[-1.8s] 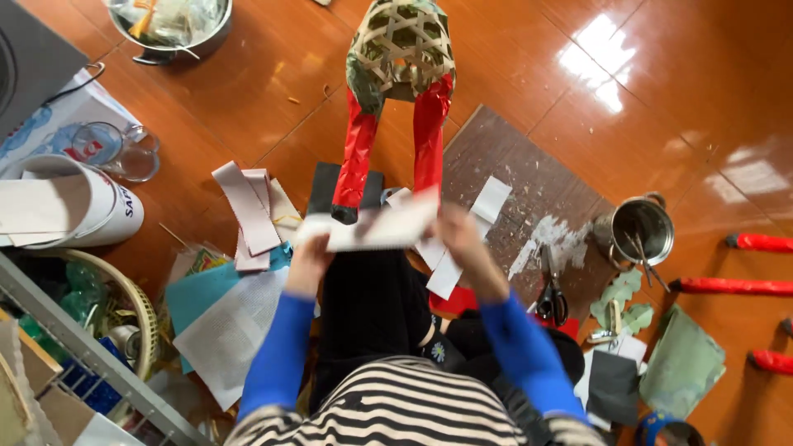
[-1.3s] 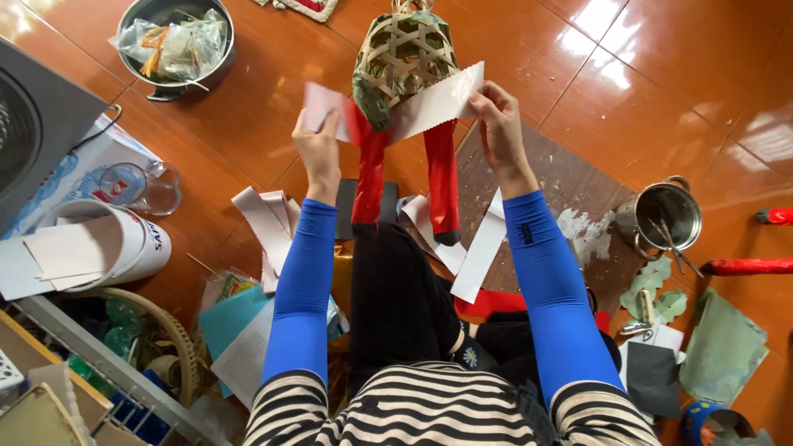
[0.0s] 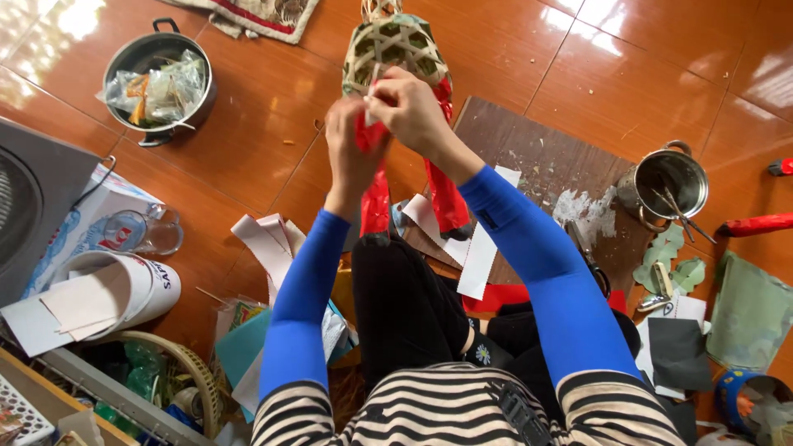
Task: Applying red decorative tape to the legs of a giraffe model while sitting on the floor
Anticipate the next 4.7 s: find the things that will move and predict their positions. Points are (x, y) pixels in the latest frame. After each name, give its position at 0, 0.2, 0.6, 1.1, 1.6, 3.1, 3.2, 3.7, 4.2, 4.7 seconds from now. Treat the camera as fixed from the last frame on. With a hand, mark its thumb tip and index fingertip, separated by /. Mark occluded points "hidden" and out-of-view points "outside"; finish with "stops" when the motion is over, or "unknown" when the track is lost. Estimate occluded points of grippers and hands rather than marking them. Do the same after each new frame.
red paper strip with white back: (369, 130) (350, 105) (355, 122) (360, 124) (371, 142) (355, 134) stops
red paper strip with white back: (484, 242) (484, 242) (484, 242) (484, 242) (484, 242) (484, 242) (493, 228) (486, 229) (478, 217) (475, 233)
thin glue stick: (678, 213) (678, 213) (678, 213) (678, 213) (678, 213) (648, 202) (638, 196) (525, 208) (502, 259) (529, 288)
left hand: (389, 134)/(373, 104) (346, 108)/(344, 104) (329, 106)/(332, 101) (333, 102)/(330, 99) (353, 103)/(354, 123) (461, 285)/(450, 269) (460, 283)/(451, 270) (464, 275)/(457, 274) (458, 267)/(453, 265) (453, 272)/(455, 271)
right hand: (371, 103)/(371, 115) (376, 97)/(367, 96) (386, 133)/(390, 85) (384, 135)/(396, 89) (391, 147)/(403, 104) (612, 235)/(622, 225) (608, 235)/(614, 227) (518, 245)/(514, 231) (498, 312)/(497, 297) (520, 346)/(514, 335)

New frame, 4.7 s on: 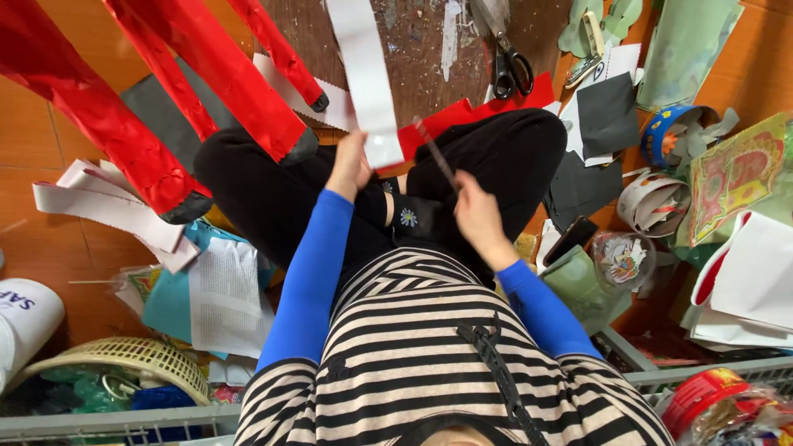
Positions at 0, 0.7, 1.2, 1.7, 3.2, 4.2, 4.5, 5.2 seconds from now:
woven bamboo giraffe model with red legs: (124, 62) (124, 62) (124, 62) (124, 62) (124, 62) outside outside outside
red paper strip with white back: (365, 74) (391, 122) (421, 100) outside (185, 60) outside outside (226, 9)
thin glue stick: (436, 155) (460, 80) outside stops
left hand: (366, 131)/(369, 126) (381, 176)/(388, 174) (424, 116)/(410, 92) (210, 18)/outside (180, 52)/(254, 67) (294, 54)/outside (296, 53)/outside (296, 65)/outside
right hand: (457, 196)/(449, 185) (450, 98)/(446, 82) (551, 50)/(548, 30) outside (250, 72)/(244, 38) outside outside outside

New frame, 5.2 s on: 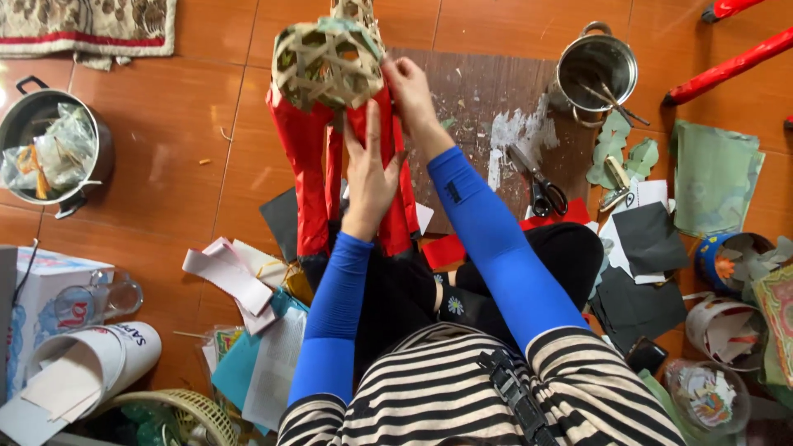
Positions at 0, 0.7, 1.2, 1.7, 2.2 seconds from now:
woven bamboo giraffe model with red legs: (328, 81) (312, 94) (248, 157) (225, 144) (211, 123)
left hand: (399, 157)/(375, 107) (315, 221)/(282, 177) (282, 173)/(268, 168) (283, 182)/(269, 179) (293, 245)/(302, 239)
right hand: (385, 62)/(387, 78) (383, 247)/(391, 174) (339, 213)/(334, 186) (325, 217)/(323, 185) (452, 222)/(454, 195)

